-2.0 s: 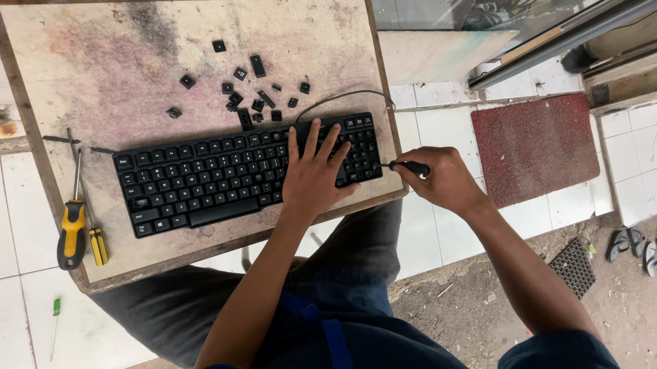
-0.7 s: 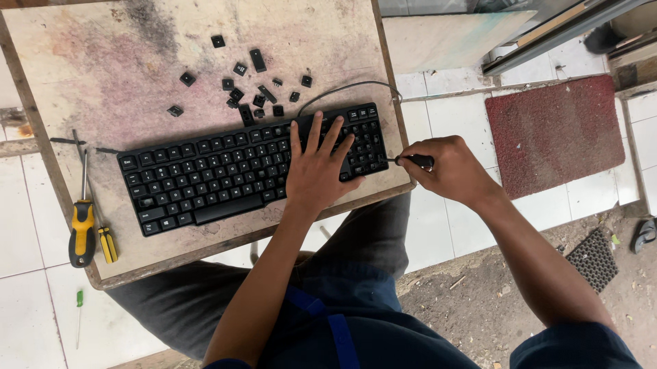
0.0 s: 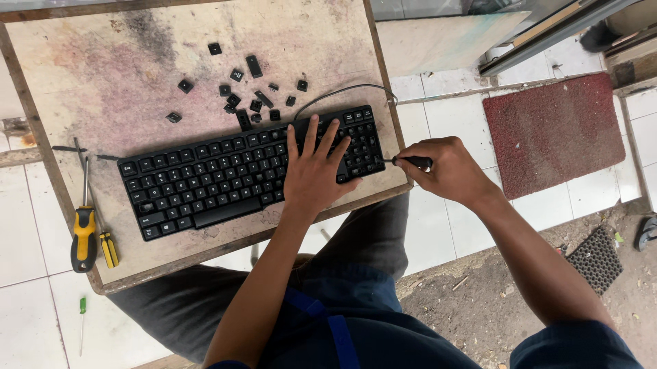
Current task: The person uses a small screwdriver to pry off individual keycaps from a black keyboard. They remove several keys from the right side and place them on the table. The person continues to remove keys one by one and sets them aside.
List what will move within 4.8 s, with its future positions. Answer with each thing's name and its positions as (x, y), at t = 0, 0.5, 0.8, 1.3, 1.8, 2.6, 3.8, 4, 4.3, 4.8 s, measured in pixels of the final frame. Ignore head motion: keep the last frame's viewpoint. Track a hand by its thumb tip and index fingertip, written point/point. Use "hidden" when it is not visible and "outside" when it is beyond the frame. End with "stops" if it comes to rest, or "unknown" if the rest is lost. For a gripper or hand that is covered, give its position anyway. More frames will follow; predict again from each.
small black-handled screwdriver: (408, 162) (407, 164) (408, 168) (410, 172) (411, 174) (412, 171) (422, 174) (413, 172) (414, 161) (400, 134)
left hand: (362, 178)/(349, 138) (363, 179)/(349, 138) (362, 178)/(349, 137) (361, 178)/(349, 137) (362, 178)/(348, 137) (363, 178)/(353, 143) (376, 173)/(379, 149) stops
right hand: (401, 161)/(396, 160) (400, 165)/(395, 162) (402, 168)/(399, 164) (403, 172)/(400, 170) (403, 172)/(402, 170) (408, 170)/(404, 166) (418, 175)/(420, 170) (409, 171)/(410, 168) (409, 163)/(409, 159) (393, 127)/(390, 127)

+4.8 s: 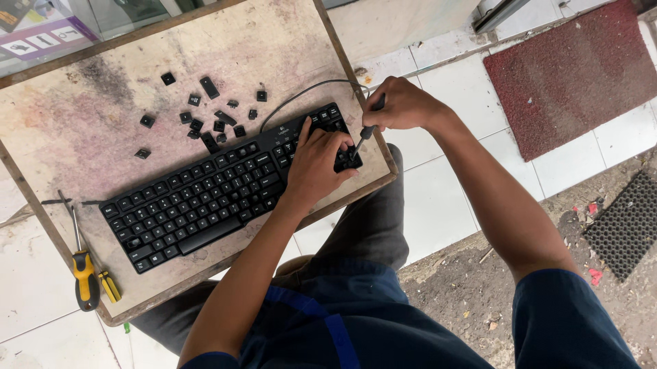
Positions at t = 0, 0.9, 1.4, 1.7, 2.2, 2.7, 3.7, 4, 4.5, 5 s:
small black-handled screwdriver: (370, 127) (364, 117) (377, 126) (392, 131) (407, 138) (375, 168) (382, 141) (364, 163) (361, 165) (371, 171)
left hand: (356, 171)/(350, 145) (358, 174)/(347, 150) (356, 170)/(349, 146) (357, 165)/(351, 158) (352, 169)/(355, 152) (338, 179)/(343, 158) (342, 177)/(337, 163) stops
right hand: (360, 122)/(359, 122) (363, 110)/(367, 122) (371, 122)/(379, 128) (391, 124)/(393, 131) (409, 135)/(409, 133) (376, 164)/(375, 161) (392, 127)/(386, 135) (368, 155)/(366, 156) (366, 153)/(370, 164) (379, 156)/(376, 167)

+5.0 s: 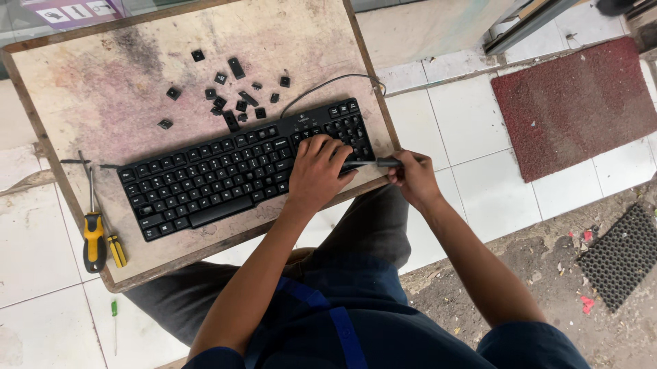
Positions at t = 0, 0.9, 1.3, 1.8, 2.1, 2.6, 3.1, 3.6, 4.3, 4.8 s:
small black-handled screwdriver: (386, 162) (376, 107) (316, 68) (297, 95) stops
long black keycap: (236, 68) (236, 68) (236, 68) (236, 68) (238, 65) (365, 142) (368, 152) (370, 150) (367, 143) (362, 144)
left hand: (356, 167)/(348, 152) (306, 160)/(296, 140) (295, 167)/(281, 147) (247, 77)/(247, 54) (246, 77)/(239, 45) (367, 148)/(368, 124) (372, 163)/(375, 136) (371, 155)/(375, 132) (367, 160)/(367, 117) (312, 154)/(316, 141)
right hand: (392, 153)/(388, 163) (388, 116)/(388, 104) (334, 74)/(326, 60) (369, 77)/(356, 67) (395, 83)/(395, 70) (425, 157)/(420, 152) (395, 163)/(393, 158) (384, 165)/(381, 163) (381, 173)/(368, 151) (393, 167)/(378, 140)

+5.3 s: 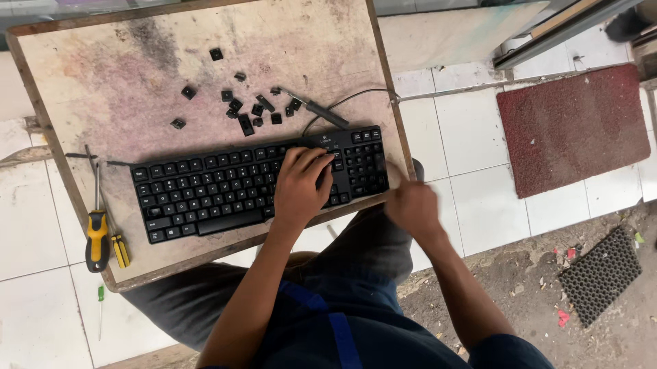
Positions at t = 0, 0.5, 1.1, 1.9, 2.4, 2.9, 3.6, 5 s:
long black keycap: (265, 103) (265, 103) (265, 103) (268, 99) (303, 156) (358, 227) (381, 224) (385, 180)
left hand: (328, 165)/(332, 156) (327, 165)/(332, 158) (328, 166)/(332, 158) (269, 105)/(269, 95) (303, 168)/(313, 133) (356, 236)/(363, 188) (375, 221)/(366, 176) (378, 211)/(382, 182)
right hand: (388, 191)/(390, 178) (395, 192)/(384, 159) (387, 192)/(379, 162) (399, 205)/(387, 194) (392, 201)/(384, 191) (350, 243)/(351, 219) (377, 233)/(374, 210) (390, 189)/(385, 174)

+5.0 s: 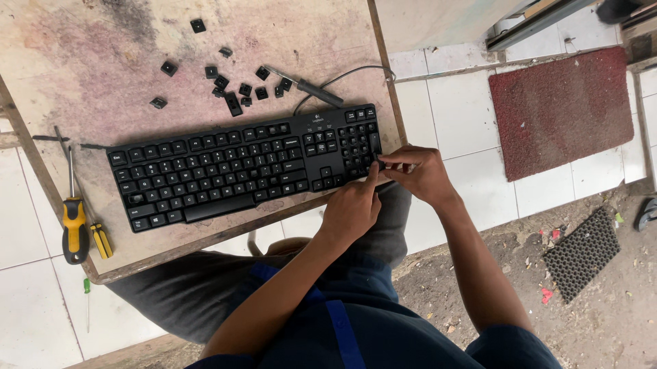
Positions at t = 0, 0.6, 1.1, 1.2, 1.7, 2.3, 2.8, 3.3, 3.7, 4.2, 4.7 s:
left hand: (373, 194)/(377, 165) (370, 195)/(376, 172) (341, 155)/(348, 144) (318, 140)/(327, 131) (314, 140)/(321, 137) stops
right hand: (385, 172)/(380, 157) (380, 171)/(384, 159) (377, 167)/(378, 160) (378, 168)/(377, 161) (377, 165)/(379, 161) (375, 165)/(376, 157) (378, 165)/(381, 154) (379, 164)/(381, 155) (376, 164)/(378, 156) stops

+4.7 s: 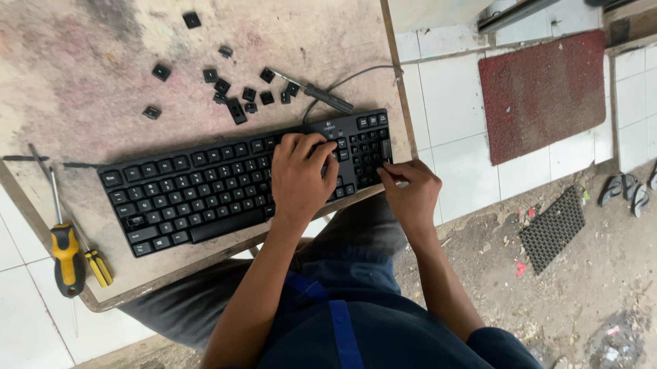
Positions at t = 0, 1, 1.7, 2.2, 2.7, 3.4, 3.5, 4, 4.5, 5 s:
long black keycap: (386, 149) (386, 149) (386, 149) (386, 149) (386, 149) (385, 149) (385, 148) (414, 141) (405, 170) (402, 169)
long black keycap: (384, 165) (386, 166) (388, 167) (378, 175) (356, 165) hidden hidden hidden hidden hidden
left hand: (327, 149)/(334, 147) (327, 151)/(334, 148) (327, 151)/(334, 149) (359, 177)/(357, 159) (352, 179)/(354, 161) (350, 173)/(350, 153) stops
right hand: (384, 169)/(387, 163) (387, 172)/(389, 167) (390, 170)/(392, 165) (377, 180)/(384, 174) (355, 163)/(360, 156) (374, 160)/(385, 140) (372, 160)/(386, 140) (400, 150)/(397, 134) (410, 178)/(407, 155) (395, 175)/(402, 162)

